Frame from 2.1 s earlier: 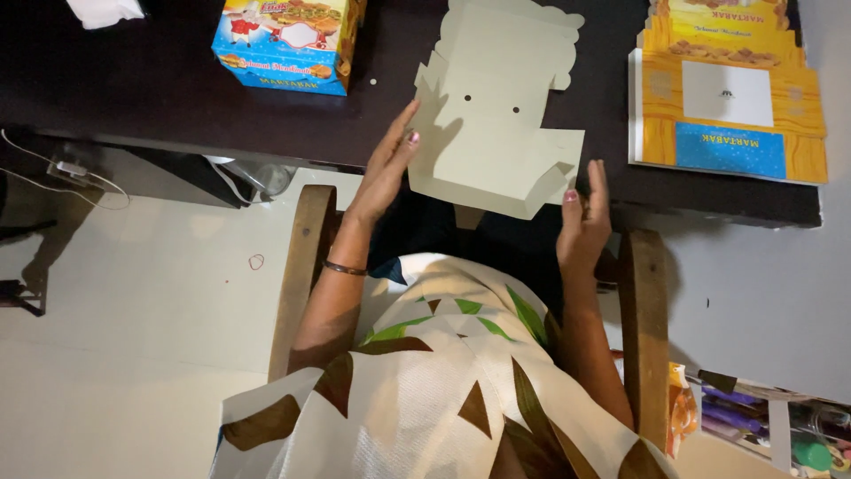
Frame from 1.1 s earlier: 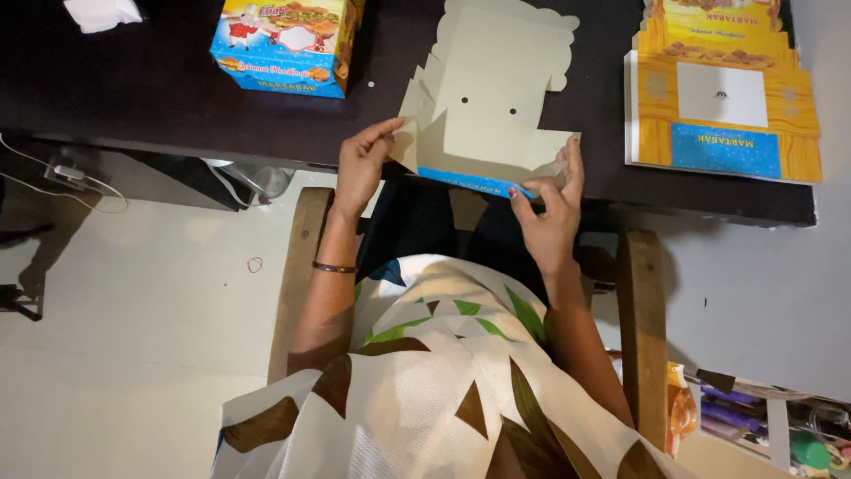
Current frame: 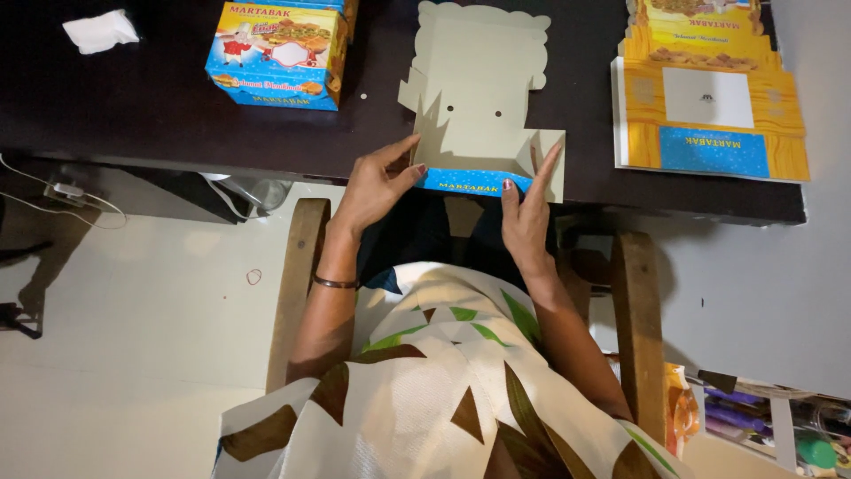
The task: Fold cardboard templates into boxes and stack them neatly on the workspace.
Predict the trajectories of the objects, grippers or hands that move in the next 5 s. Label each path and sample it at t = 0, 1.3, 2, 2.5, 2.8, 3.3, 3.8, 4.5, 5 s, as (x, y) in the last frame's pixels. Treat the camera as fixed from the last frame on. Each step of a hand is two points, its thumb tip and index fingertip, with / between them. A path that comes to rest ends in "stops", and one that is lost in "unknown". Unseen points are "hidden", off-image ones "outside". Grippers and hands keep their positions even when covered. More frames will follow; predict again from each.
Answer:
left hand: (420, 169)/(418, 134) (521, 186)/(511, 157) (535, 180)/(516, 169) (518, 175)/(506, 165) (505, 179)/(499, 170) (501, 177)/(500, 158) (499, 174)/(507, 165) stops
right hand: (508, 181)/(559, 144) (508, 177)/(546, 138) (578, 188)/(591, 163) (540, 182)/(558, 154) (522, 180)/(536, 156) (521, 181)/(530, 162) (523, 183)/(525, 169) stops

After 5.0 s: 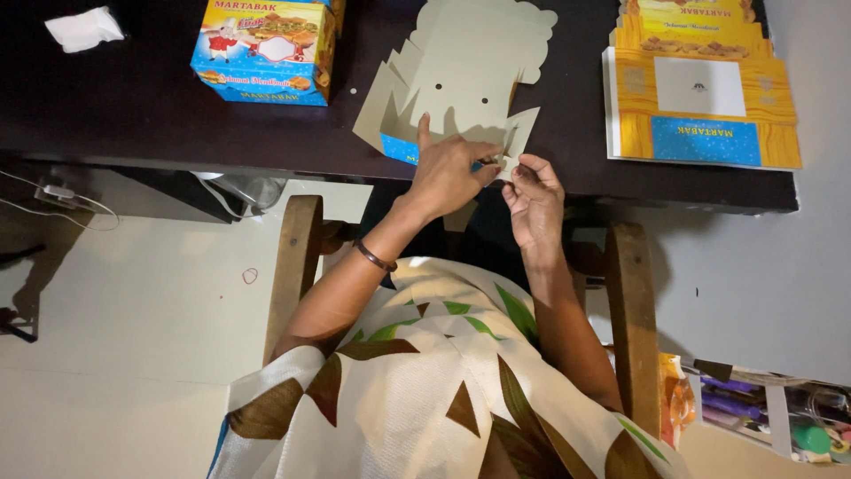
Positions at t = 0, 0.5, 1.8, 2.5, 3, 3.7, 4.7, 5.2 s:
cardboard box template with pale inside: (461, 92) (464, 90) (490, 92) stops
folded blue and yellow martabak box: hidden hidden (295, 1) outside outside outside outside (310, 0)
left hand: (494, 167)/(499, 150) (495, 170)/(502, 156) outside outside outside outside outside (253, 19)/outside
right hand: (513, 172)/(521, 160) (511, 174)/(520, 160) outside outside/(360, 4) outside/(372, 8) (403, 1)/(369, 23) (475, 6)/outside (491, 9)/outside

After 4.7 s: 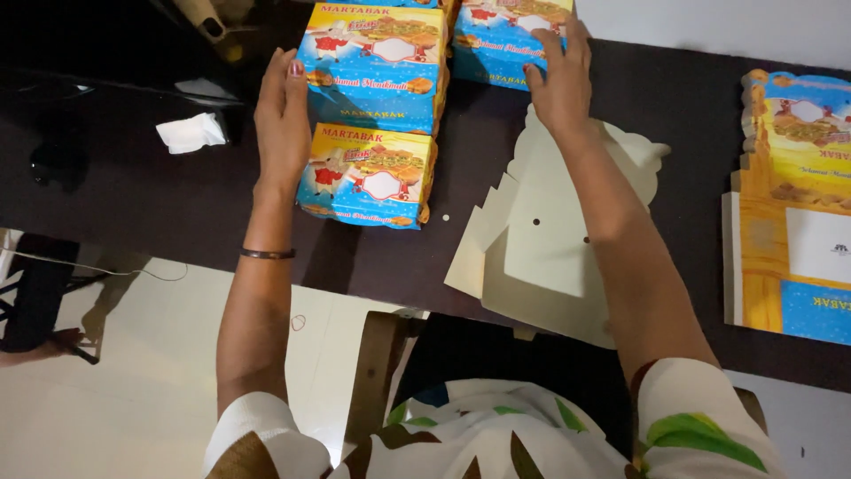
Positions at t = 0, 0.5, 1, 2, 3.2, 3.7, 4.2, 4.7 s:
cardboard box template with pale inside: (561, 229) (561, 229) (561, 229) (561, 229) (542, 182) (540, 180) (539, 181) (546, 180)
folded blue and yellow martabak box: (372, 65) (367, 68) (364, 70) (345, 33) stops
folded martabak box with loose lid: (511, 43) (507, 46) (504, 47) (484, 15) hidden hidden hidden hidden
left hand: (294, 71)/(292, 50) (309, 86)/(296, 53) (303, 95)/(284, 63) (398, 187)/(408, 172) (549, 245)/(560, 237) (554, 253)/(560, 229) (554, 254)/(562, 235) (558, 237)/(577, 214)
right hand: (531, 65)/(533, 33) (548, 70)/(539, 43) (560, 90)/(537, 44) (619, 24)/outside (571, 238)/(568, 235) stops

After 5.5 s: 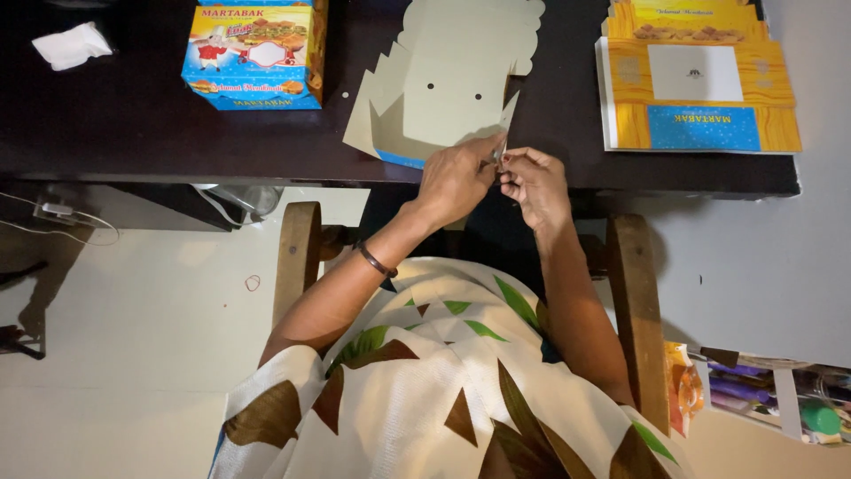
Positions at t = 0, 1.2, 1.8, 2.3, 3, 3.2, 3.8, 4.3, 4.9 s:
cardboard box template with pale inside: (453, 88) (453, 89) (462, 85) (502, 74) (461, 80) (449, 93) (438, 106) (440, 108) (448, 124)
left hand: (491, 165)/(498, 135) (511, 165)/(522, 119) (478, 136)/(485, 107) (398, 131)/(439, 100) (449, 128)/(453, 131) (462, 144)/(463, 142) (453, 176)/(460, 151) (413, 158)/(421, 158) (428, 177)/(439, 177)
right hand: (504, 160)/(502, 159) (494, 171)/(513, 135) (511, 168)/(519, 159) (607, 135)/(619, 95) (520, 150)/(522, 145) (523, 152)/(526, 148) (528, 153)/(534, 151) (533, 154)/(542, 150) (552, 166)/(550, 163)

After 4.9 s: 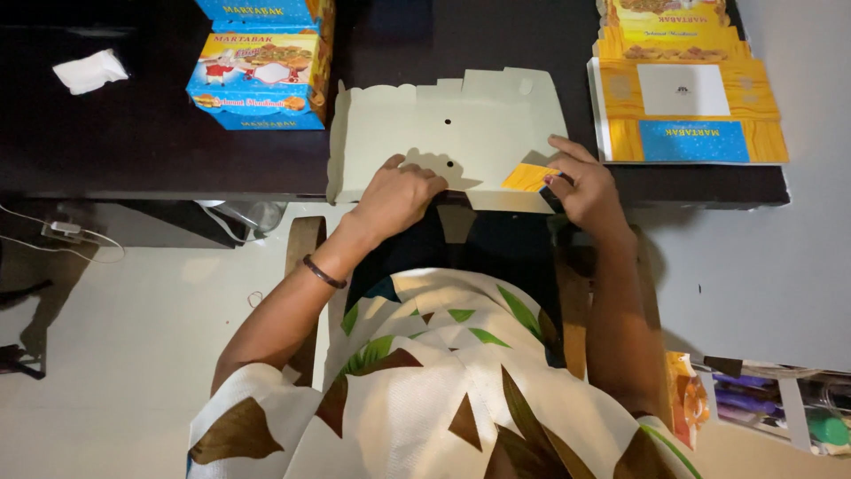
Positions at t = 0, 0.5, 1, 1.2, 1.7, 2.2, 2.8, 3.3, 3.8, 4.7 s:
cardboard box template with pale inside: (448, 140) (444, 145) (453, 143) (458, 140) (468, 135) (465, 136) (440, 144) stops
left hand: (429, 191)/(440, 190) (436, 202)/(441, 202) (453, 196)/(452, 211) (471, 187)/(472, 196) (492, 179)/(493, 186) (481, 171)/(476, 178) (513, 177)/(510, 172) (516, 173)/(524, 161) (520, 172)/(518, 174) (520, 179)/(526, 179)
right hand: (549, 178)/(547, 176) (544, 181)/(540, 176) (538, 184)/(532, 182) (537, 181)/(534, 180) (534, 179)/(532, 176) (540, 180)/(530, 168) (535, 179)/(523, 164) (534, 207)/(527, 210) (530, 201)/(526, 209) (524, 191)/(530, 206)

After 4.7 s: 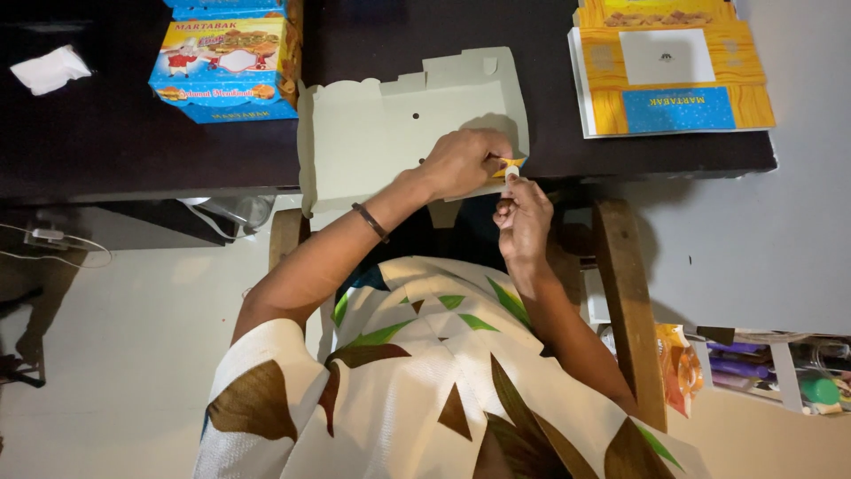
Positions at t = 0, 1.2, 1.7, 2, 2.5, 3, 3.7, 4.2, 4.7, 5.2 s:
left hand: (502, 164)/(508, 164) (498, 161)/(515, 158) (502, 168)/(517, 167) (501, 182)/(516, 169) (496, 179)/(511, 173) (502, 179)/(507, 173) (504, 174)/(502, 172) (491, 175)/(504, 161) (422, 163)/(420, 137) (415, 205)/(423, 176)
right hand: (507, 176)/(514, 192) (506, 170)/(503, 179) (503, 178)/(503, 179) (504, 180)/(504, 177) (515, 176)/(528, 158) (512, 173)/(518, 165) (507, 169)/(512, 172) (511, 169)/(519, 163) (512, 168)/(512, 166) (517, 157)/(519, 154)

